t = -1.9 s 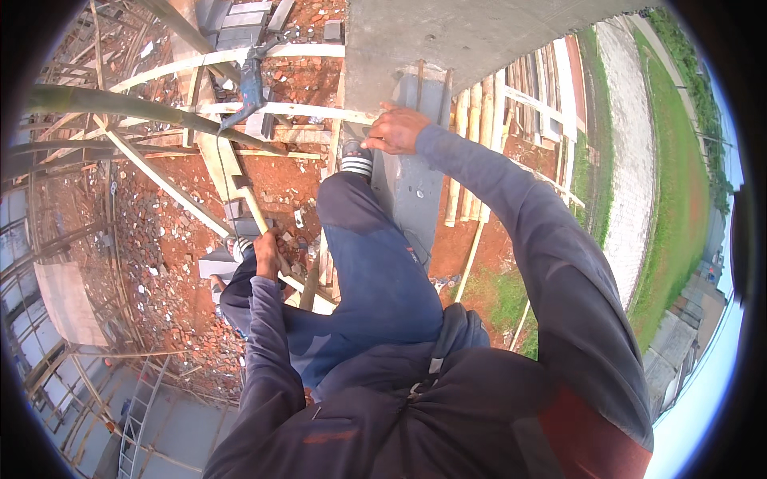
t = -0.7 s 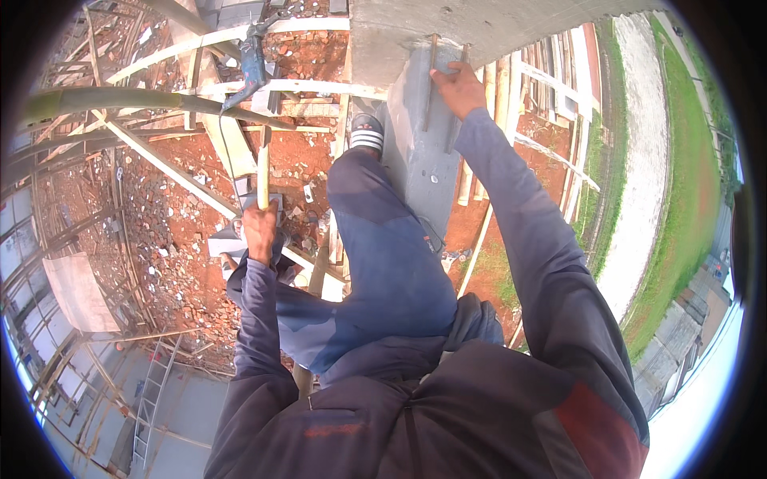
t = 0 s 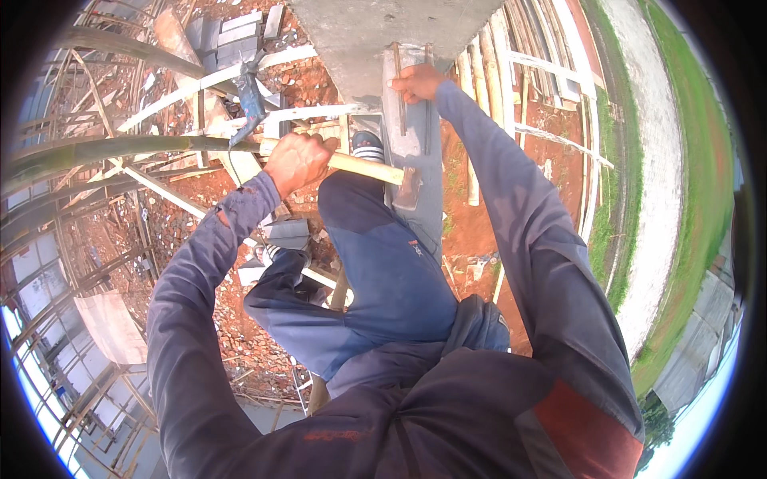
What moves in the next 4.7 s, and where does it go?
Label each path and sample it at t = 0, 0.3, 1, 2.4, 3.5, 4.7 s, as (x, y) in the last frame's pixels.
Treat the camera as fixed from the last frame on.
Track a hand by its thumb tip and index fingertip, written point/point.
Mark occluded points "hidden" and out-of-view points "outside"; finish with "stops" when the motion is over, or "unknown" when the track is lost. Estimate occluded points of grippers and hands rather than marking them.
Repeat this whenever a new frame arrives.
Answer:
wooden-handled hatchet: (357, 166) (360, 166) (364, 160) (284, 181) (385, 173) (391, 180)
left hand: (323, 158)/(322, 150) (323, 158)/(324, 149) (325, 164)/(324, 158) (291, 212)/(285, 209) (351, 164)/(350, 158) (354, 172)/(356, 165)
right hand: (386, 84)/(397, 90) (385, 83)/(394, 86) (385, 84)/(393, 87) (419, 116)/(434, 111) (420, 102)/(417, 101) (422, 101)/(420, 100)

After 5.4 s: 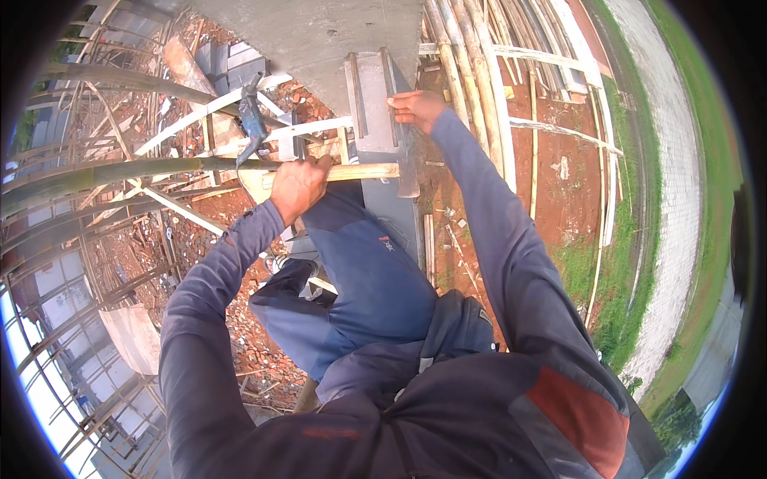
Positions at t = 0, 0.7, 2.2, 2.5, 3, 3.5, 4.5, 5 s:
wooden-handled hatchet: (356, 171) (366, 215) (351, 153) (349, 154) (371, 198) (352, 148) (351, 158) (382, 232)
left hand: (320, 176)/(319, 168) (330, 208)/(334, 198) (319, 155)/(316, 151) (314, 157)/(312, 152) (334, 191)/(335, 183) (315, 152)/(315, 144) (315, 165)/(314, 159) (351, 211)/(354, 208)

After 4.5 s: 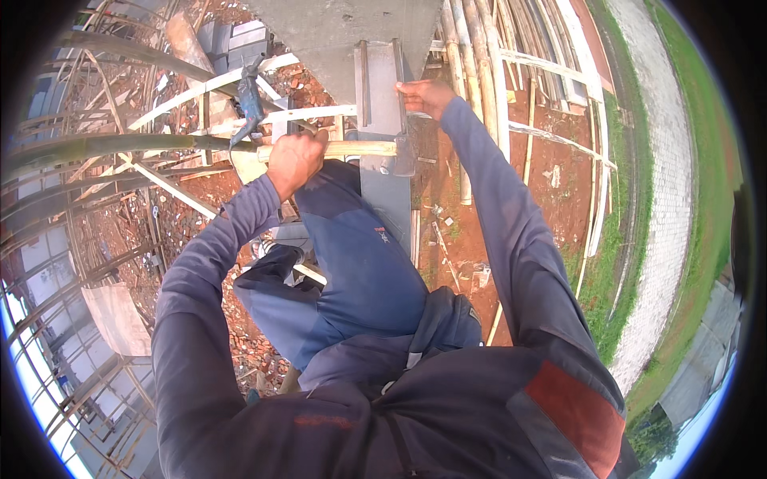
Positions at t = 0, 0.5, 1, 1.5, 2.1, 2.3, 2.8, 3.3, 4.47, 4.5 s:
wooden-handled hatchet: (351, 148) (377, 224) (353, 155) (365, 220) (370, 217) (326, 93) (374, 217) (337, 137) (355, 165) (362, 182)
left hand: (314, 153)/(313, 146) (347, 202)/(351, 199) (316, 151)/(316, 144) (339, 189)/(340, 185) (335, 188)/(341, 184) (285, 113)/(282, 103) (343, 189)/(346, 185) (303, 134)/(304, 128) (315, 169)/(321, 159) (320, 177)/(326, 168)

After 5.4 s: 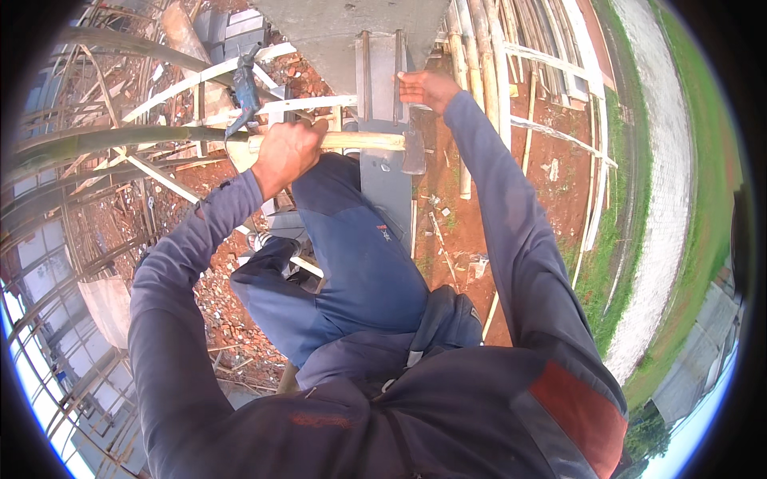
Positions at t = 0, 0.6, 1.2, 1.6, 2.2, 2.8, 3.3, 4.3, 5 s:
wooden-handled hatchet: (354, 140) (320, 162) (266, 255) (280, 244) (280, 223) (401, 130) (399, 121) (413, 138) (457, 158)
short steel rebar rod: (398, 75) (404, 80) (425, 80) (428, 113) (392, 104) (390, 120) (406, 94) hidden hidden
left hand: (316, 135)/(314, 130) (282, 176)/(279, 163) (290, 259)/(290, 268) (299, 255)/(301, 262) (305, 245)/(308, 250) (418, 161)/(400, 155) (413, 146)/(391, 145) (339, 175)/(334, 174) (254, 125)/(237, 108)
right hand: (399, 68)/(395, 73) (404, 80)/(397, 86) (421, 92)/(411, 97) (428, 133)/(419, 134) (390, 145)/(401, 130) (402, 159)/(389, 148) (432, 159)/(430, 141) (389, 132)/(417, 105) (398, 144)/(438, 117)

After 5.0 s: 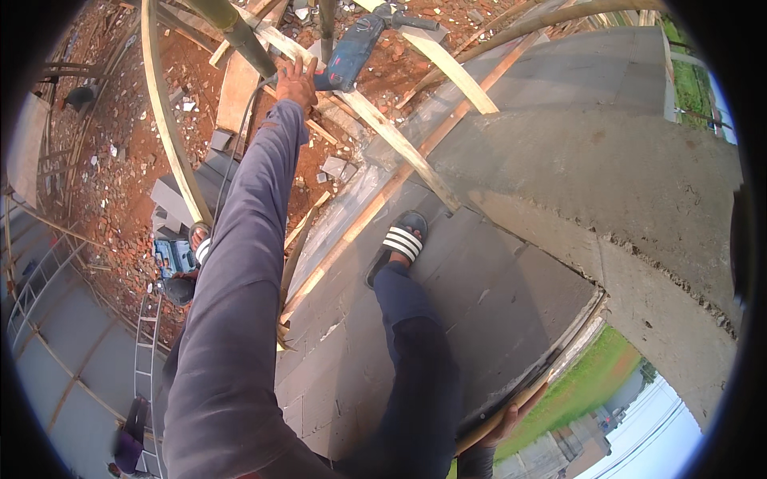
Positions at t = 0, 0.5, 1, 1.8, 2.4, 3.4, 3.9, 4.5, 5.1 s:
wooden-handled hatchet: (518, 401) (512, 407) (505, 392) (505, 380) (487, 399) (487, 423) stops
blue rotary hammer drill: (351, 54) (353, 56) (302, 101) outside outside outside outside (519, 445) (518, 450)
left hand: (311, 98)/(314, 56) (314, 86)/(324, 66) (235, 125)/(243, 110) unknown
right hand: (520, 408)/(543, 377) (523, 408)/(547, 376) (505, 395)/(534, 369) (501, 376)/(527, 357) (473, 397)/(486, 389) outside/(543, 441) (595, 384)/(588, 380) (603, 352)/(596, 352) (605, 355)/(602, 351)

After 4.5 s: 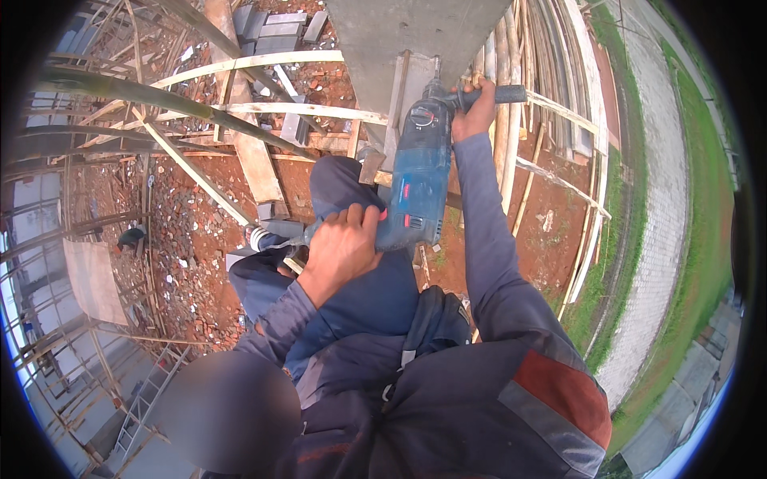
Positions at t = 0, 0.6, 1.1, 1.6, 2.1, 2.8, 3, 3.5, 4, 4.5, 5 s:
blue rotary hammer drill: (419, 165) (420, 169) (412, 170) (415, 167) (416, 169) (416, 173) (417, 167) (417, 159) (407, 158) (420, 155) (422, 139)
left hand: (376, 247)/(370, 221) (373, 250)/(369, 221) (363, 247)/(359, 221) (367, 247)/(362, 221) (370, 243)/(369, 218) (372, 249)/(371, 223) (374, 237)/(372, 216) (375, 228)/(369, 203) (350, 231)/(349, 201) (372, 223)/(371, 198) (371, 200)/(369, 178)
right hand: (483, 79)/(481, 85) (480, 76)/(481, 79) (479, 73)/(477, 77) (478, 73)/(478, 76) (474, 73)/(476, 77) (473, 75)/(472, 77) (476, 71)/(473, 74) (476, 60)/(476, 63) (478, 67)/(480, 71) (482, 62)/(482, 66) (482, 58)/(482, 63)

